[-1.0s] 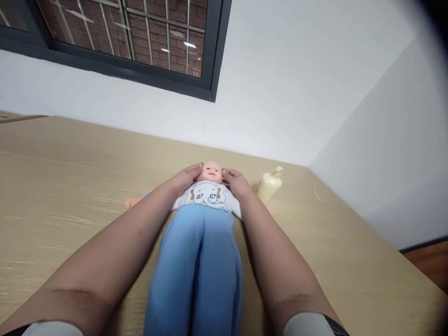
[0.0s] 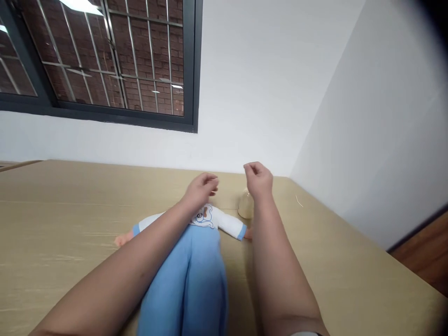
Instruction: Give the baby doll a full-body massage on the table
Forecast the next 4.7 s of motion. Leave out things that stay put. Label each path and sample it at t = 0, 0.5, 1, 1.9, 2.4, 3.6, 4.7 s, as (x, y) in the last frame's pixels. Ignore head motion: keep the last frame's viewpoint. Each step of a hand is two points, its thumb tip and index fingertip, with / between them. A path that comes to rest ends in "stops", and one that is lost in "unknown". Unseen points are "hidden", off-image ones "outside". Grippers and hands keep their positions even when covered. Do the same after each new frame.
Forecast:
left hand: (220, 181)/(218, 181) (243, 175)/(249, 182) (209, 178)/(220, 183) (166, 172)/(189, 174) (157, 171)/(181, 174) (169, 175)/(191, 178) (162, 174)/(182, 175)
right hand: (246, 167)/(243, 170) (252, 178)/(249, 182) (245, 175)/(245, 176) (150, 234)/(167, 189) (149, 232)/(161, 192) (153, 223)/(168, 190) (146, 231)/(164, 195)

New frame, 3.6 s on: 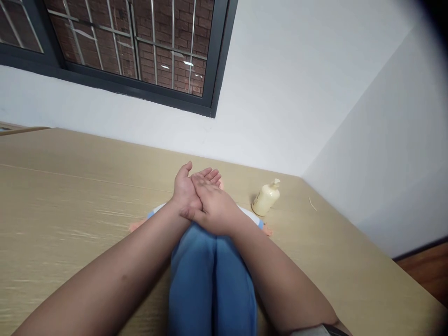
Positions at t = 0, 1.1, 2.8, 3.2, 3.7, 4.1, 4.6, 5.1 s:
baby doll in white top and blue pants: (214, 245) (214, 245) (210, 236) (205, 241) (208, 237) (209, 238) (206, 241) (205, 236)
left hand: (190, 161)/(211, 166) (183, 159)/(201, 162) unknown
right hand: (177, 213)/(190, 177) (172, 222)/(186, 183) (206, 217)/(196, 207) (201, 283)/(190, 236) (231, 205)/(227, 206) stops

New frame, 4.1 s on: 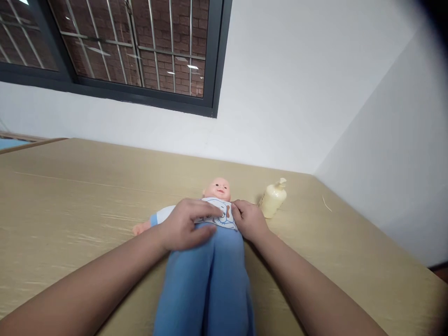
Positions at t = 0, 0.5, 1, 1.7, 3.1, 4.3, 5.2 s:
left hand: (216, 232)/(226, 222) (220, 244)/(235, 219) (205, 203)/(212, 200) (206, 208)/(212, 206) (220, 224)/(228, 213) (209, 201)/(204, 217) (241, 300)/(253, 273)
right hand: (233, 207)/(231, 213) (233, 206)/(230, 213) (233, 205)/(229, 211) (202, 265)/(190, 242) (234, 206)/(231, 213) (218, 225)/(215, 208) (233, 205)/(234, 215)

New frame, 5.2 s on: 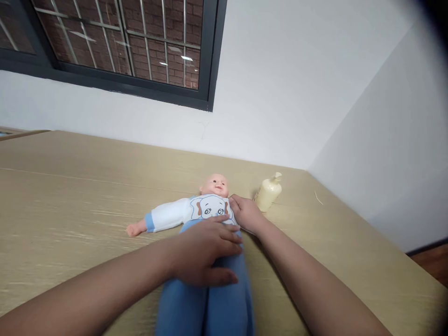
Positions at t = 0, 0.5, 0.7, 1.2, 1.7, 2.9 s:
left hand: (239, 289)/(250, 263) (212, 206)/(219, 197) (208, 198)/(213, 195) (206, 197)/(211, 197) (204, 197)/(210, 194) (156, 214)/(149, 213)
right hand: (230, 199)/(231, 209) (230, 198)/(232, 209) (231, 198)/(231, 207) (194, 268)/(183, 249) (213, 217)/(210, 201) (263, 232)/(273, 229)

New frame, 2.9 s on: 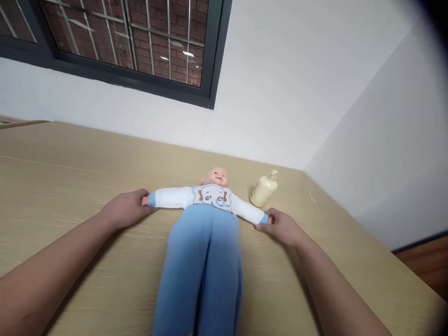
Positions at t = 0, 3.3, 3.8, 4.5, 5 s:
left hand: (157, 206)/(150, 205) (156, 197)/(151, 200) (152, 197)/(153, 199) (158, 199)/(151, 202) (156, 201)/(151, 200)
right hand: (259, 227)/(268, 224) (261, 210)/(264, 212) (264, 211)/(263, 209) (259, 209)/(262, 214) (263, 213)/(261, 213)

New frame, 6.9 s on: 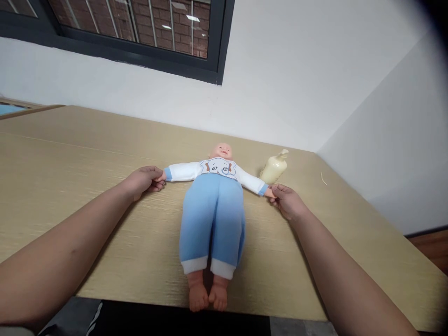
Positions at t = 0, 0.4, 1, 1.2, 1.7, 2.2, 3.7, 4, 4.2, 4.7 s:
baby doll in white top and blue pants: (216, 200) (215, 200) (215, 200) (216, 200) (216, 202) (216, 212) (215, 208) (217, 214) (219, 218) (219, 219)
left hand: (166, 175)/(164, 177) (170, 179)/(163, 179) (167, 177)/(164, 179) (167, 177)/(165, 177) (173, 178)/(170, 171) (186, 177)/(183, 165) (174, 170)/(178, 165) unknown
right hand: (269, 186)/(269, 191) (264, 194)/(268, 192) (271, 185)/(269, 191) (269, 191)/(269, 192) (267, 192)/(272, 189) (275, 182)/(272, 179) (258, 185)/(253, 183) unknown

